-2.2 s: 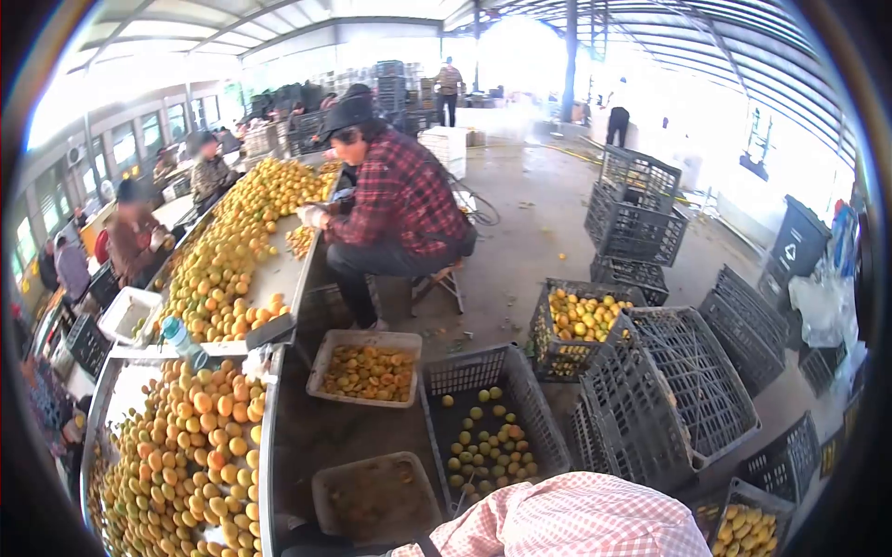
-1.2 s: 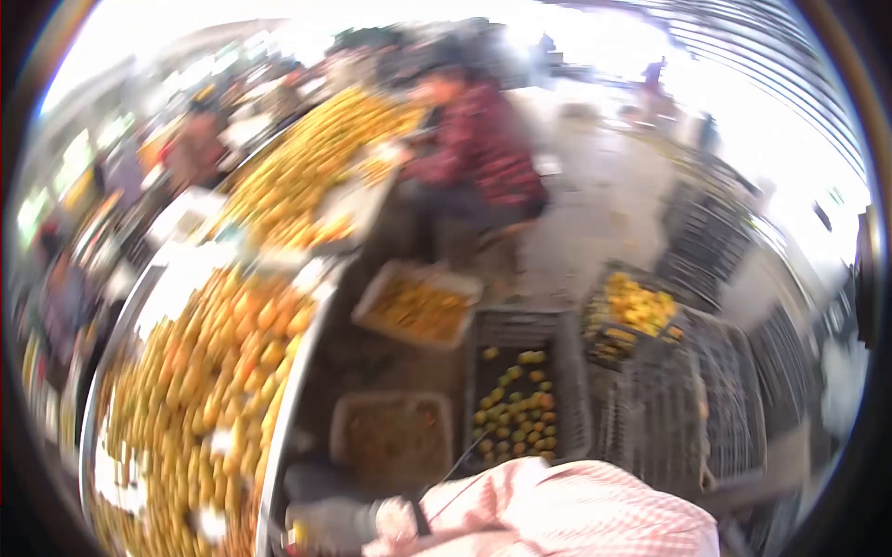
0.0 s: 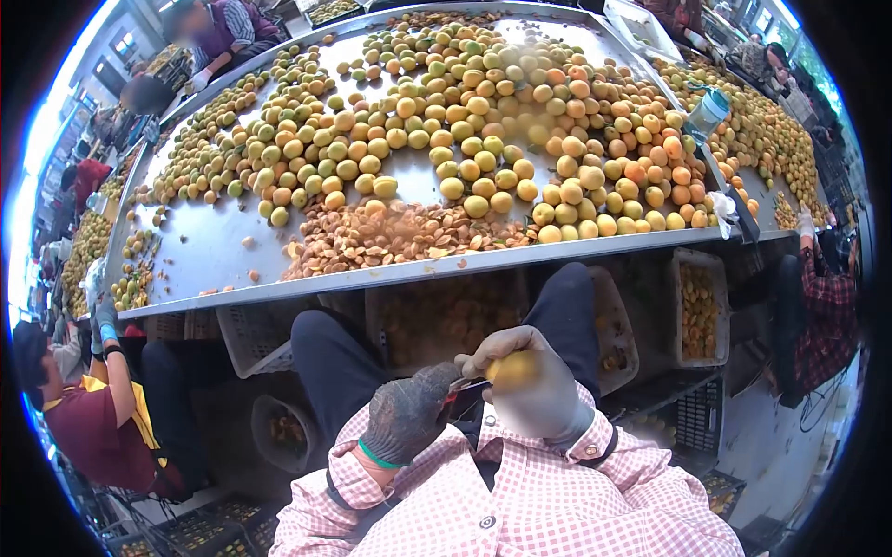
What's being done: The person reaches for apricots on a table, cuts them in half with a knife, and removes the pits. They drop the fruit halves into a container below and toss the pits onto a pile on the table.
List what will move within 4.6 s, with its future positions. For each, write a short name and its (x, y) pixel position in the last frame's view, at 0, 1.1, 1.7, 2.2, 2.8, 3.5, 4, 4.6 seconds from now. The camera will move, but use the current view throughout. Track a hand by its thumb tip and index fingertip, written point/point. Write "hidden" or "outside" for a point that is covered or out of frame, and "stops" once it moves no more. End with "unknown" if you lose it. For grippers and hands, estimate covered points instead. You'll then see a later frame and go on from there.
red-handled curved knife: (457, 390) (481, 351) (452, 330) (482, 357) (482, 358) (496, 346) (486, 354) (493, 328)
yellow apricot: (513, 370) (522, 341) (535, 304) (538, 337) (526, 343) (538, 326) (529, 345) (526, 313)
left hand: (454, 396)/(459, 370) (496, 363)/(481, 337) (474, 350)/(465, 323) (492, 376)/(479, 351) (483, 366)/(479, 346) (514, 368)/(500, 335) (502, 365)/(489, 338) (512, 349)/(494, 321)
right hand: (486, 399)/(494, 356) (501, 347)/(507, 314) (531, 329)/(531, 279) (510, 364)/(521, 314) (503, 356)/(513, 318) (515, 331)/(525, 300) (504, 356)/(517, 319) (520, 321)/(515, 292)

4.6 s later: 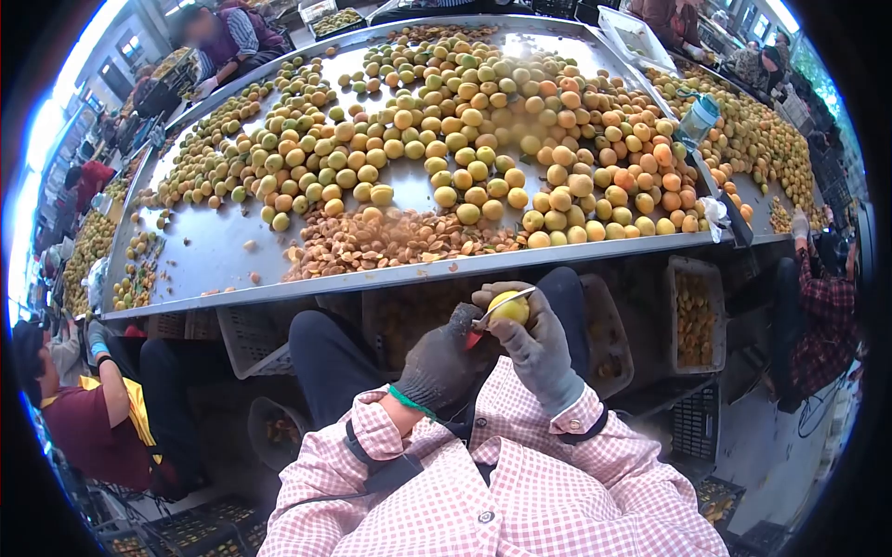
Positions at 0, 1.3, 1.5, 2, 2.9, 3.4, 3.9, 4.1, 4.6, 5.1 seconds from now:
red-handled curved knife: (479, 326) (462, 321) (471, 329) (464, 352) (415, 306) (421, 319) (379, 304) (382, 312) (397, 308) (385, 311)
yellow apricot: (509, 309) (494, 336) (488, 349) (487, 350) (496, 327) (497, 333) (446, 392) (456, 391) (467, 382) (470, 382)
left hand: (497, 346)/(481, 319) (496, 356)/(470, 303) (500, 373)/(479, 302) (504, 383)/(492, 321) (430, 310)/(473, 297) (436, 328)/(417, 296) (412, 305)/(429, 291) (414, 309)/(435, 284) (405, 293)/(426, 264) (393, 284)/(405, 284)
right hand: (502, 315)/(499, 290) (504, 305)/(483, 314) (474, 356)/(473, 320) (504, 319)/(488, 322) (510, 291)/(486, 312) (489, 321)/(480, 311) (436, 372)/(418, 382) (442, 372)/(433, 384) (465, 355)/(453, 362) (466, 369)/(452, 361)

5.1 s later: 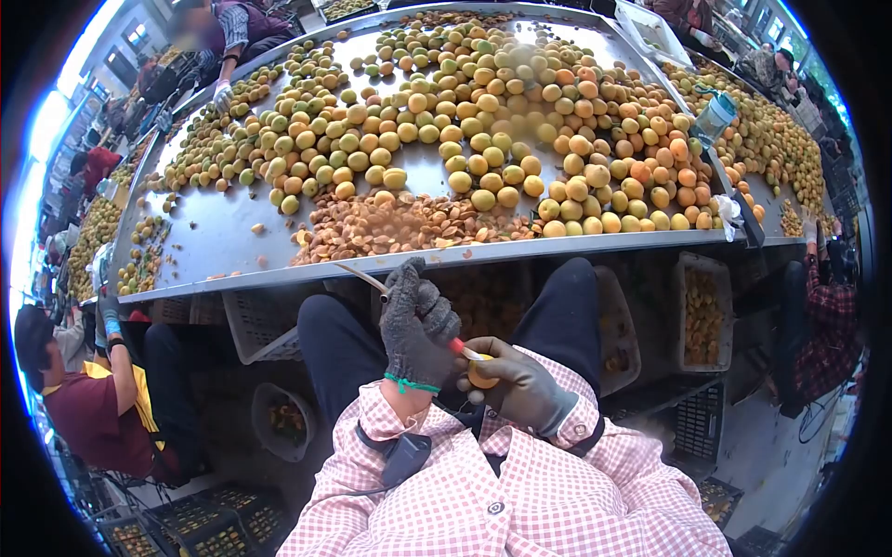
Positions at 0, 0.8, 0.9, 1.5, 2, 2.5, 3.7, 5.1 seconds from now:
red-handled curved knife: (399, 298) (388, 321) (386, 324) (380, 306) (350, 295) (348, 316) hidden (484, 347)
yellow apricot: (484, 373) (483, 391) (483, 391) (478, 373) (479, 332) hidden hidden hidden
yellow apricot: hidden hidden hidden hidden hidden hidden (463, 301) (521, 354)
left hand: (408, 270)/(420, 270) (410, 320)/(434, 337) (400, 330)/(428, 335) (400, 306)/(425, 308) (352, 271)/(373, 278) (341, 291)/(354, 296) (443, 315)/(441, 296) (489, 372)/(484, 346)
right hand: (480, 359)/(465, 350) (483, 388)/(460, 362) (483, 392)/(459, 367) (470, 376)/(461, 350) (493, 301)/(475, 305) (522, 255)/(497, 265) (453, 297)/(445, 280) (539, 341)/(511, 333)

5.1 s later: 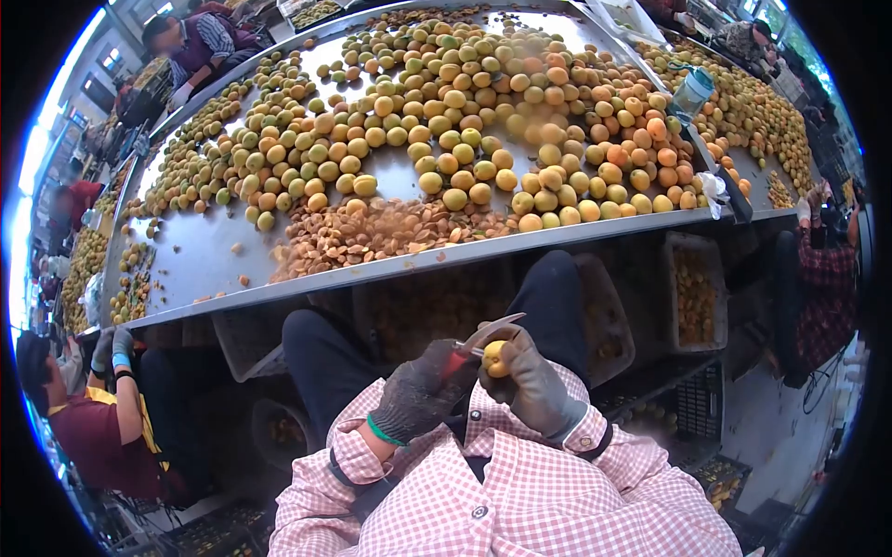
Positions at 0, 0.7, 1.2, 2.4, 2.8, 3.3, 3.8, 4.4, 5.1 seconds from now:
red-handled curved knife: (461, 352) (461, 363) (465, 369) (449, 364) (448, 359) (458, 333) (455, 330) (451, 329) (443, 315)
yellow apricot: (498, 358) (492, 359) (493, 363) (501, 338) (489, 334) (489, 307) (488, 305) (478, 308) (486, 317)
left hand: (469, 377)/(461, 351) (471, 388)/(461, 361) (474, 390)/(466, 363) (452, 375)/(452, 346) (443, 370)/(447, 341) (471, 346)/(453, 322) (447, 341)/(451, 323) (444, 344)/(449, 322) (468, 336)/(455, 307)
right hand: (514, 344)/(487, 336) (475, 372)/(477, 339) (471, 374)/(477, 343) (487, 369)/(489, 309) (482, 354)/(477, 308) (477, 322)/(477, 282) (494, 308)/(473, 292) (504, 294)/(474, 298) (512, 285)/(477, 299)

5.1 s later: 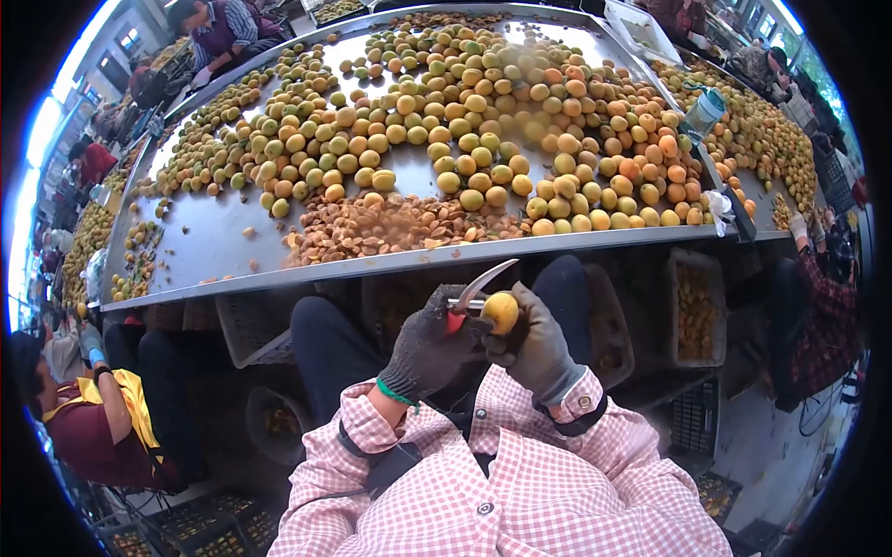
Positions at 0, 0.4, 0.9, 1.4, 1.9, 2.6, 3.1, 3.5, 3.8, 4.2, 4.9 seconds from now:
red-handled curved knife: (460, 306) (479, 319) (507, 356) (456, 310) (457, 302) (454, 294) (427, 276) (403, 271) (405, 273) (404, 276) (394, 281)
yellow apricot: (499, 313) (493, 338) (501, 360) (491, 339) (493, 321) (480, 330) (504, 297) (504, 310) (479, 343) (465, 387) (475, 357)
left hand: (483, 328)/(472, 299) (507, 364)/(491, 282) (518, 384)/(515, 314) (491, 323)/(492, 295) (501, 347)/(479, 276) (500, 324)/(492, 290) (464, 290)/(464, 267) (436, 280)/(432, 258) (433, 273)/(454, 270) (431, 286)/(460, 269) (396, 259)/(428, 252)
right hand: (526, 284)/(492, 295) (478, 351)/(477, 314) (472, 378)/(471, 341) (511, 320)/(507, 318) (482, 311)/(488, 305) (482, 311)/(486, 311) (523, 267)/(488, 273) (507, 296)/(489, 286) (479, 332)/(472, 315) (454, 368)/(433, 379) (481, 341)/(463, 332)

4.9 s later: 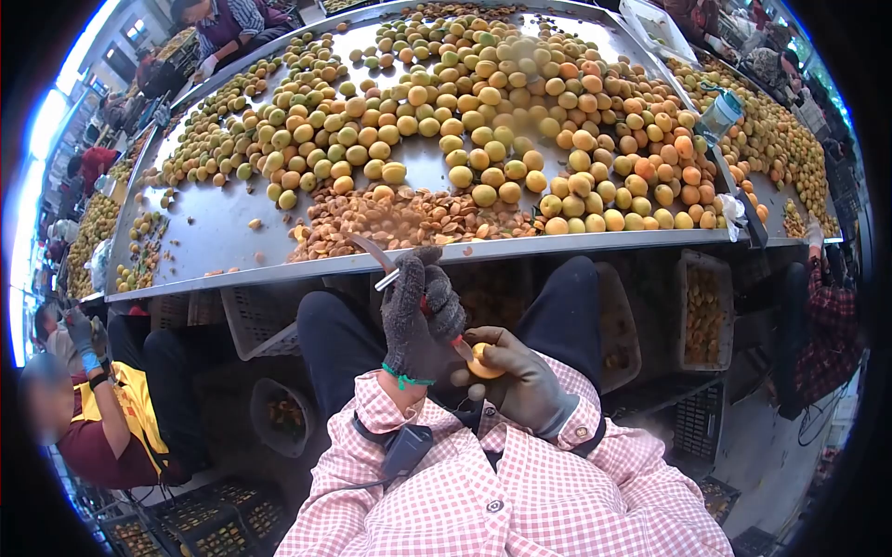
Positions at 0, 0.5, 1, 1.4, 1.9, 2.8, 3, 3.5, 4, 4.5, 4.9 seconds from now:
red-handled curved knife: (404, 283) (390, 289) (405, 297) (408, 285) (360, 285) (362, 296) (368, 292) (384, 298) (404, 304) (421, 312) (419, 309)
yellow apricot: (485, 361) (485, 364) (484, 361) (478, 361) (475, 317) hidden hidden hidden hidden hidden hidden
left hand: (407, 259)/(441, 252) (409, 275)/(434, 278) (444, 284)/(457, 290) (445, 270)/(460, 279) (363, 260)/(372, 279) (377, 281)/(386, 289) (391, 283)/(395, 288) (410, 295)/(412, 300) (430, 304)/(430, 306) (443, 319)/(443, 322) (448, 314)/(446, 315)
right hand: (492, 344)/(474, 334) (475, 377)/(470, 341) (468, 372)/(464, 348) (470, 364)/(461, 337) (492, 290)/(473, 287) (499, 133)/(500, 117) (496, 137)/(497, 127) (523, 177)/(520, 146) (519, 190)/(519, 165) (576, 139)/(586, 118) (552, 161)/(557, 138)

